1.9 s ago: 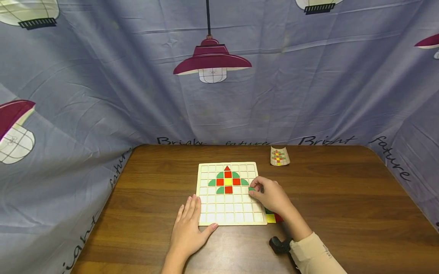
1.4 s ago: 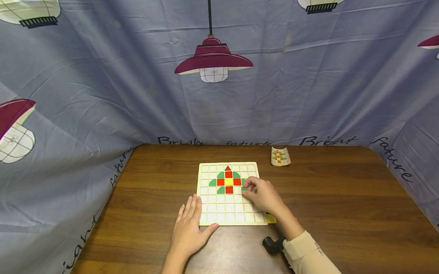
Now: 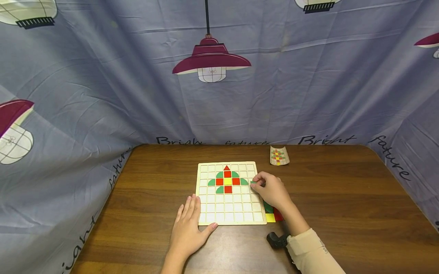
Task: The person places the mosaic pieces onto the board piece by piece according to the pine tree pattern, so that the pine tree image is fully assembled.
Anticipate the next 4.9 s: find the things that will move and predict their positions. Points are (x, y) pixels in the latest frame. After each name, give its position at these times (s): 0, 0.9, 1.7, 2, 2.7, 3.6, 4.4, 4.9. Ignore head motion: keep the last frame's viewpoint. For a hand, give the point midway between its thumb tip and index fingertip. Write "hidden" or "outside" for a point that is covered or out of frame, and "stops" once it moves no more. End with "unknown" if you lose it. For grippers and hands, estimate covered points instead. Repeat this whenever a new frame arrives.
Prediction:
green quarter-circle tile: (253, 183) (235, 188) stops
green quarter-circle tile: (266, 205) (266, 205) (266, 205) (266, 205) (268, 203) (263, 195) (222, 196) (212, 199)
right hand: (257, 185) (238, 190) (242, 190) (260, 180) (270, 199) (261, 198) (223, 199) (212, 202)

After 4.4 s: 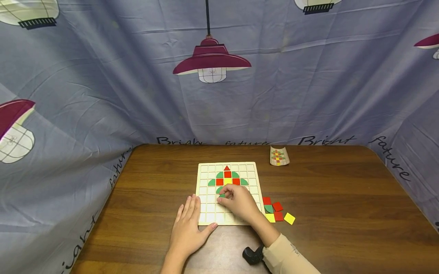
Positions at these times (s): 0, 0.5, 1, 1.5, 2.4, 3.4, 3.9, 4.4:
green quarter-circle tile: (222, 196) (212, 199) stops
red square tile: (278, 206) (278, 206) (278, 206) (278, 206) (278, 206) (277, 206) (274, 196) (232, 196)
right hand: (223, 199) (212, 202) (212, 199) (212, 199) (223, 202) (279, 205) (275, 199) (235, 199)

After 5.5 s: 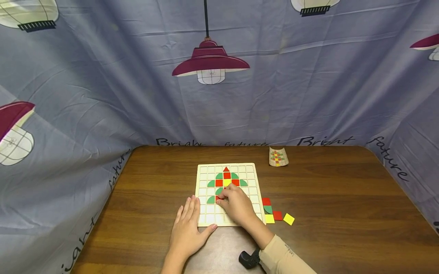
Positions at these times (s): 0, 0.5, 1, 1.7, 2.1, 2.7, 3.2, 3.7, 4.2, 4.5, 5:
yellow square tile: (289, 219) (289, 219) (289, 219) (289, 219) (289, 218) (273, 200) (240, 194) (228, 197) stops
right hand: (221, 202) (223, 203) (241, 203) (289, 214) (290, 219) (274, 203) (241, 197) (229, 199) (229, 203) (233, 203) (266, 198)

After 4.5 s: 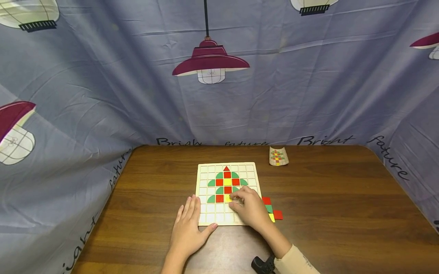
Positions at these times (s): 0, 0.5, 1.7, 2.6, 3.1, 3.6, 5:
red square tile: (266, 201) (266, 200) (252, 195) (237, 198) stops
right hand: (234, 202) (266, 197) (257, 195) (240, 199) (247, 195) (273, 195) (273, 202)

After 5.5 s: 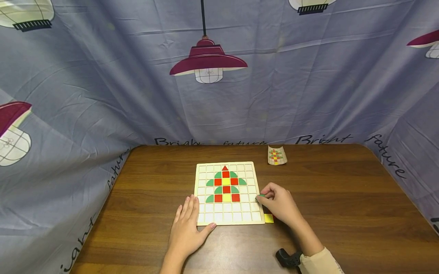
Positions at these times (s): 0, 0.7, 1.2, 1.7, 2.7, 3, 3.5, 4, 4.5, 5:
green quarter-circle tile: (261, 196) (244, 196) stops
red square tile: hidden hidden hidden hidden (277, 211) (272, 202) (232, 203) (227, 204) stops
right hand: (264, 199) (249, 199) (248, 202) (252, 204) (280, 213) (274, 205) (235, 205) (230, 207) (230, 212) (253, 210)

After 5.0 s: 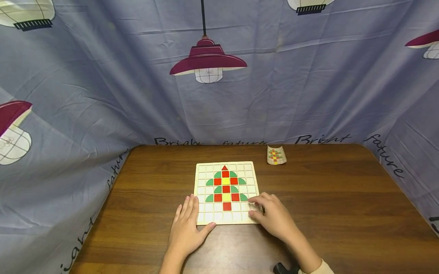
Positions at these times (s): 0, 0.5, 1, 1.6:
yellow square tile: (269, 217) (269, 217) (256, 210) hidden
right hand: (252, 209) (272, 219) (259, 213) unknown

